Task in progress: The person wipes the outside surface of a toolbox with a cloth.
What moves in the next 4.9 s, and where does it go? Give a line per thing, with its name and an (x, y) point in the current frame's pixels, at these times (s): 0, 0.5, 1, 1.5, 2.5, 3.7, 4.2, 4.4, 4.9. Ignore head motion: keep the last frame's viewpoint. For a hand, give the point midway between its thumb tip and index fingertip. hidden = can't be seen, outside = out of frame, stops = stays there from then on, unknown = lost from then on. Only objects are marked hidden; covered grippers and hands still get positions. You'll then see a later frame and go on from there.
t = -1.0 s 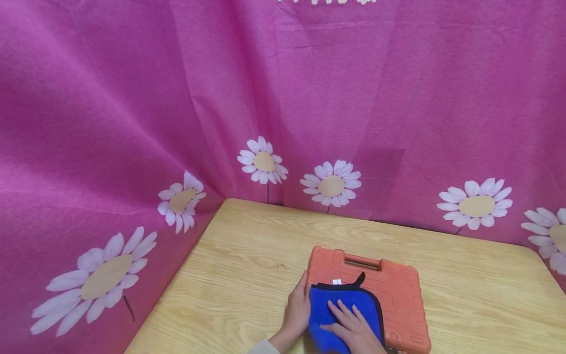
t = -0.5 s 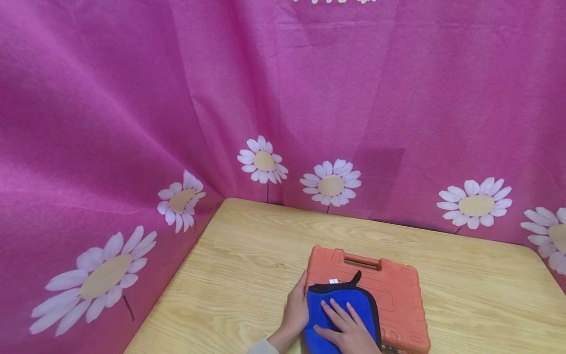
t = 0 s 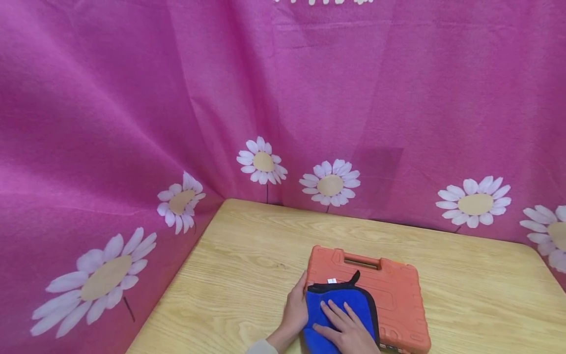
blue cloth with black trim: (341, 317) (341, 318) (345, 317) (363, 321) (398, 329) (430, 336) (435, 330) (437, 327) (443, 321)
right hand: (315, 336) (317, 336) (322, 337) (337, 339) (368, 349) outside unknown

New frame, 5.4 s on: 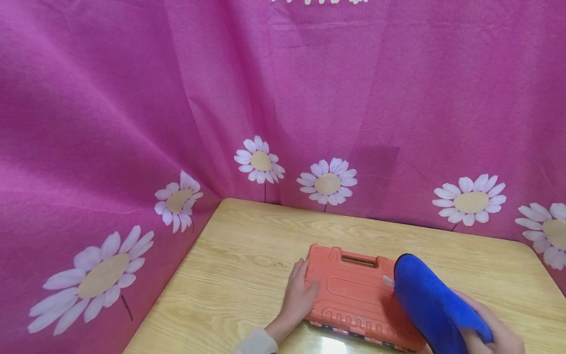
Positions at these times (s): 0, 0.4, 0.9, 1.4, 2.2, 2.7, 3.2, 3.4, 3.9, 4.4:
blue cloth with black trim: (435, 307) (414, 306) (394, 316) (374, 300) (346, 278) (307, 243) (293, 232) (291, 230) (305, 245) (304, 249)
left hand: (317, 263) (357, 273) (375, 300) (359, 287) (334, 263) (304, 239) (291, 227) (291, 228) (312, 247) (310, 249)
right hand: (448, 296) (431, 290) (410, 294) (402, 285) (411, 285) (408, 286) stops

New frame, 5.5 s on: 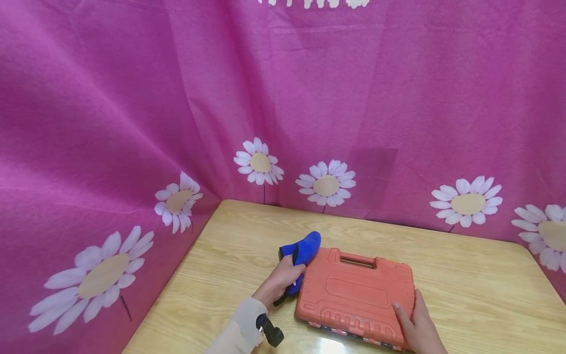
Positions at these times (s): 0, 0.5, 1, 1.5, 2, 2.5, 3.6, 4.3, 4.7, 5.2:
blue cloth with black trim: (298, 259) (297, 264) (294, 272) (292, 277) (291, 280) (289, 278) (304, 260) (320, 260) (342, 277) (356, 289)
left hand: (307, 262) (305, 265) (303, 269) (302, 276) (299, 277) (295, 271) (306, 254) (318, 250) (335, 262) (346, 270)

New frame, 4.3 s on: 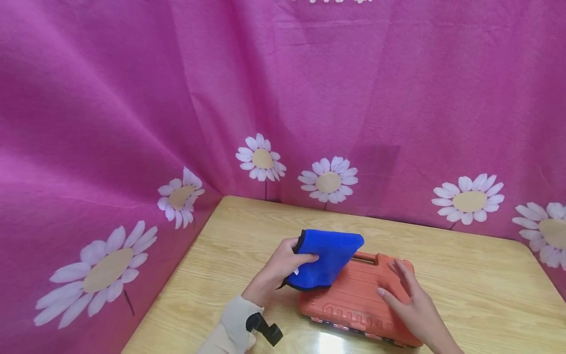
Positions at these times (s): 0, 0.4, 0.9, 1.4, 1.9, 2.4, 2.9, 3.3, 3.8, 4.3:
blue cloth with black trim: (323, 257) (345, 274) (359, 285) (363, 286) (383, 284) (404, 282) (435, 281) (454, 284) (478, 293) (469, 299)
left hand: (320, 246) (338, 258) (349, 267) (354, 268) (359, 259) (359, 256) (362, 261) (364, 262) (366, 258) (364, 251)
right hand: (385, 267) (378, 264) (378, 274) (379, 277) (402, 272) (422, 275) (453, 273) (473, 276) (503, 288) unknown

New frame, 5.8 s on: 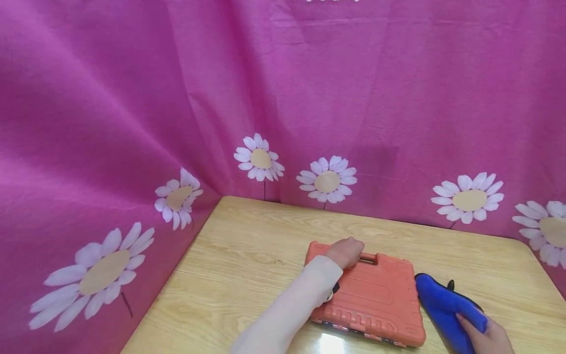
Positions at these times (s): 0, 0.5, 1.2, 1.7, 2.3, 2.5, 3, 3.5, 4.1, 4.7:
orange and black plastic toolbox: (362, 292) (362, 292) (362, 290) (361, 281) (361, 281) (362, 282) (361, 285) (362, 286) (364, 272) (368, 264)
left hand: (358, 253) (357, 254) (357, 252) (358, 243) (362, 239) (364, 240) (364, 241) (364, 242) (369, 235) (373, 238)

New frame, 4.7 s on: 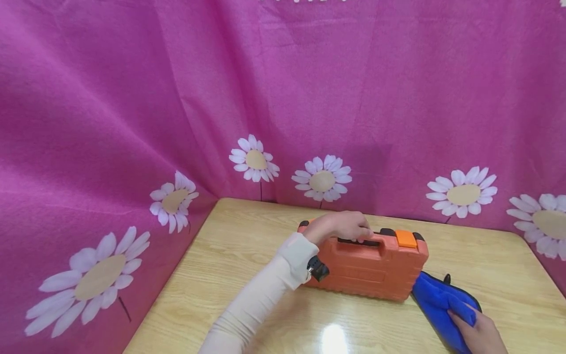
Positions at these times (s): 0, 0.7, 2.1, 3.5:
orange and black plastic toolbox: (362, 262) (364, 270) (360, 285) (358, 287)
left hand: (368, 236) (370, 256) (371, 315) (367, 321)

